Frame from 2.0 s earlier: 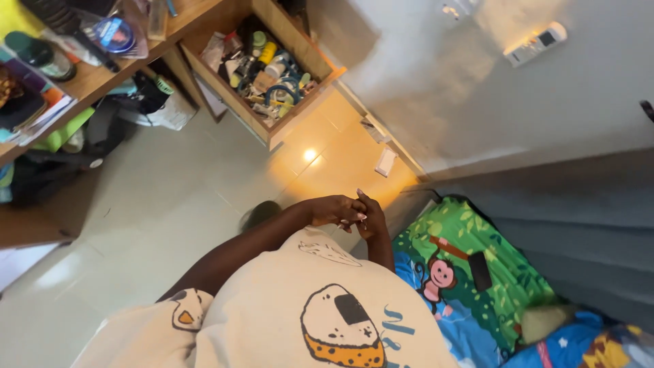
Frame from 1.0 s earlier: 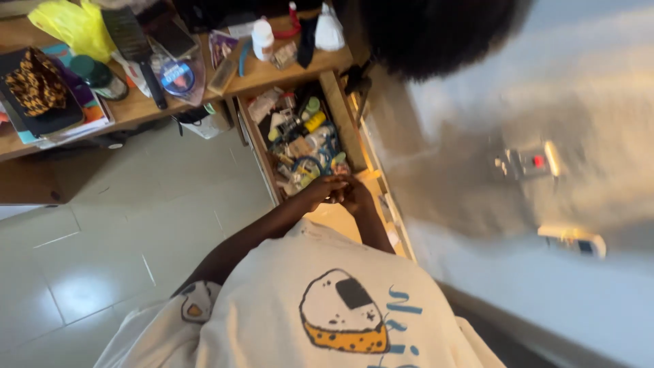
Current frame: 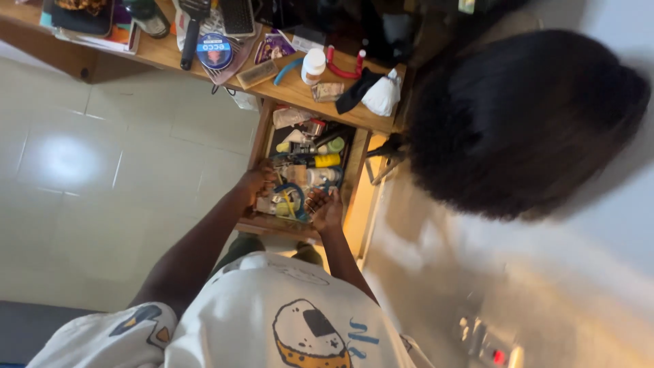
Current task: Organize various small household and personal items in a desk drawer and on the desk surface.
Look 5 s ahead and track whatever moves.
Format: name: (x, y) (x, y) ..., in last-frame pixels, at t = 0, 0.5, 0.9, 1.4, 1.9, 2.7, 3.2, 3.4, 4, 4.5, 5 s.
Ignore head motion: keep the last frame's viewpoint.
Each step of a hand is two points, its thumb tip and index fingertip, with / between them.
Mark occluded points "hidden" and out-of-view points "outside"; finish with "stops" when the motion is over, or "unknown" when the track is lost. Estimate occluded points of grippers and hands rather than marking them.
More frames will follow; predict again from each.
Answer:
blue flexible hair roller: (292, 188) (292, 188) (292, 188) (280, 180) (278, 180) (285, 163) (297, 144) (295, 137) (281, 115) (299, 144) (287, 154)
left hand: (272, 174)/(273, 171) (299, 198)/(288, 190) (283, 191)/(266, 175) (274, 183)/(255, 161) (273, 184)/(259, 165) (264, 147)/(261, 140) (285, 158)/(276, 141) (282, 172)/(279, 152) (271, 157)/(269, 148) (258, 123)/(262, 126) (284, 139)/(281, 140)
right hand: (334, 188)/(315, 190) (351, 175)/(328, 185) (288, 172)/(292, 173) (280, 184)/(285, 176) (283, 186)/(289, 174) (284, 175)/(289, 173) (297, 149)/(299, 152) (296, 139)/(301, 139) (285, 125)/(288, 122) (315, 149)/(313, 157) (299, 163)/(302, 156)

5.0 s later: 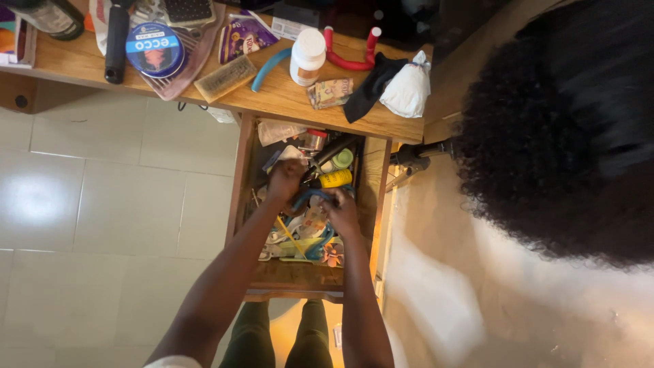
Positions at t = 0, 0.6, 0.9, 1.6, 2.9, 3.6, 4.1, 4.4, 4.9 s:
blue flexible hair roller: (311, 194) (291, 142) (280, 114) stops
blue flexible hair roller: hidden hidden (352, 195) (344, 216) (343, 202) (335, 198) (312, 166) (289, 122) hidden
small black tube with yellow text: (298, 166) (298, 166) (298, 166) (298, 166) (298, 166) (298, 166) (298, 166) (286, 153) (287, 158)
left hand: (302, 163)/(298, 164) (272, 119)/(275, 123) (289, 151)/(284, 156) (290, 150)/(283, 156) (283, 151)/(280, 144) (257, 116)/(270, 128) (261, 136)/(267, 136) (293, 168)/(279, 155) (285, 170)/(281, 159)
right hand: (326, 199)/(328, 189) (334, 191)/(336, 188) (325, 223)/(337, 212) (340, 214)/(344, 204) (341, 192)/(345, 187) (339, 183)/(340, 182) (340, 161)/(336, 158) (324, 116)/(320, 115) (315, 112)/(320, 112)

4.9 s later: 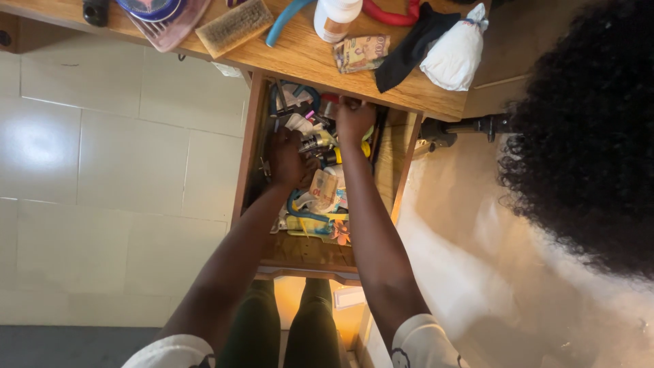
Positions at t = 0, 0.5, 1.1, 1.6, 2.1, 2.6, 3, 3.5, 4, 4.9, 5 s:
small jar with red lid: (329, 104) (329, 104) (340, 115) (365, 131) (307, 165) (327, 143) (389, 114) (405, 116) stops
dark bottle with yellow cap: (339, 154) (339, 154) (339, 154) (339, 154) (339, 154) (339, 154) (339, 154) (378, 159) (355, 167) (355, 161) (353, 159)
white pill bottle: (336, 174) (336, 174) (336, 174) (336, 174) (336, 174) (346, 186) (352, 182) (355, 189) (349, 188) stops
small black tube with yellow text: (310, 144) (295, 132) (287, 144) (290, 117) stops
left hand: (302, 155)/(299, 142) (289, 133)/(285, 135) (288, 147)/(284, 149) (293, 129)/(280, 119) (316, 168)/(298, 146) (326, 154)/(319, 117) (376, 124)/(373, 93) (361, 158)/(358, 144) (323, 185)/(330, 157) (342, 172)/(336, 148) (339, 169)/(332, 148)
right hand: (342, 93)/(346, 94) (328, 113)/(358, 90) (326, 124)/(356, 107) (351, 135)/(371, 131) (315, 172)/(323, 156) (341, 190)/(360, 169) (333, 190)/(358, 165) stops

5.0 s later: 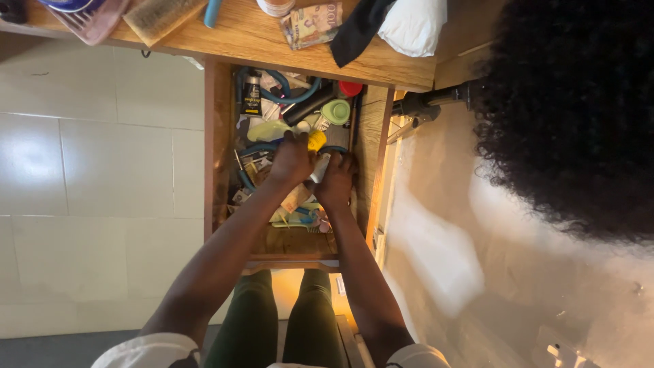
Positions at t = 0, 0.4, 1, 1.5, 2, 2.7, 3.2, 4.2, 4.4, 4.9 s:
dark bottle with yellow cap: (315, 141) (309, 84) (321, 83) (320, 86) (329, 86) (353, 104) stops
white pill bottle: (320, 168) (317, 168) (320, 167) (321, 166) (323, 168) (326, 171) (301, 158) hidden hidden (336, 112)
left hand: (314, 157)/(304, 137) (307, 97)/(303, 68) (303, 90)/(305, 72) (301, 95)/(304, 79) (310, 89)/(311, 80) (325, 177)/(319, 145) (302, 161)/(303, 131) (318, 117)/(317, 84) (322, 116)/(313, 75) (297, 191)/(303, 171)
right hand: (306, 181)/(333, 152) (306, 181)/(335, 151) (307, 179)/(336, 150) (308, 179)/(336, 151) (308, 181)/(337, 152) (312, 193)/(322, 154) (312, 184)/(318, 165) stops

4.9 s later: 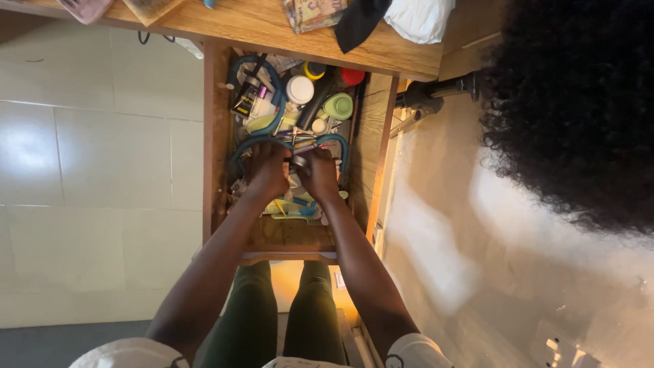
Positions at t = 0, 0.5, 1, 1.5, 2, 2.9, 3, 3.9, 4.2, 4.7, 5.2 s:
folded orange banknote: (280, 169) (280, 163) (286, 134) (291, 112) stops
gray glue tube: hidden hidden (280, 156) hidden hidden (283, 67) (294, 64) hidden hidden (290, 63) (290, 63)
small round white-capped container: (298, 162) (315, 154) (319, 152) (332, 160) (329, 160) (324, 161) (323, 160) (325, 160) (327, 158) (341, 146) (334, 171)
left hand: (282, 177)/(287, 155) (283, 169)/(274, 155) (272, 67)/(259, 50) (285, 153)/(287, 137) (282, 158)/(275, 144) (286, 54)/(287, 58) (295, 47)/(295, 49) (280, 31)/(294, 32) (282, 36)/(296, 32) (286, 158)/(275, 128) (281, 183)/(276, 168)
right hand: (296, 168)/(299, 153) (310, 156)/(316, 144) (320, 152)/(319, 142) (327, 142)/(330, 147) (311, 161)/(308, 147) (311, 145)/(305, 136) (311, 147)/(304, 137) (312, 144)/(305, 136) (314, 142)/(309, 135) (330, 143)/(333, 138) (313, 168)/(329, 160)

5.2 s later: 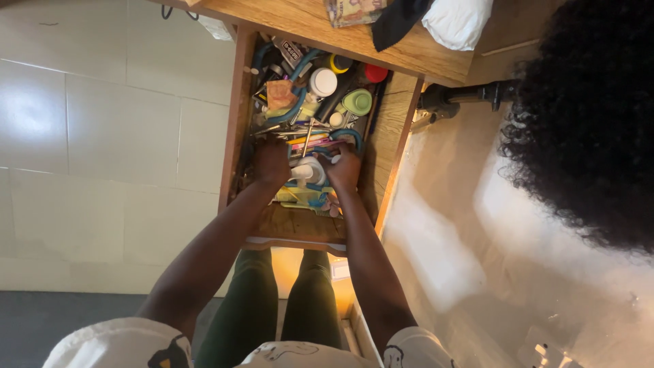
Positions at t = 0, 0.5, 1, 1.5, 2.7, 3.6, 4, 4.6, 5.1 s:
blue flexible hair roller: hidden (286, 181) (332, 187) (406, 230) (423, 218) (428, 223) (432, 221) (429, 215) (437, 205)
yellow rat-tail comb: (277, 162) (277, 162) (277, 162) (277, 162) (395, 190) (409, 220) (411, 217) (411, 216) (423, 222)
clear round plastic lid: (310, 171) (310, 171) (310, 171) (310, 171) (310, 171) (310, 171) (363, 206) hidden hidden
left hand: (283, 164)/(279, 149) (296, 172)/(284, 170) (343, 179)/(331, 178) (398, 206)/(383, 203) (407, 215)/(402, 213) (355, 191)/(348, 181) (352, 215)/(346, 185) (361, 207)/(356, 185) (373, 211)/(370, 200)
right hand: (315, 153)/(331, 147) (308, 184)/(310, 174) (334, 209)/(331, 209) (412, 212)/(399, 223) (404, 229)/(404, 229) (415, 226)/(411, 224) (414, 225)/(408, 216) (411, 226)/(409, 218) (420, 230)/(420, 224)

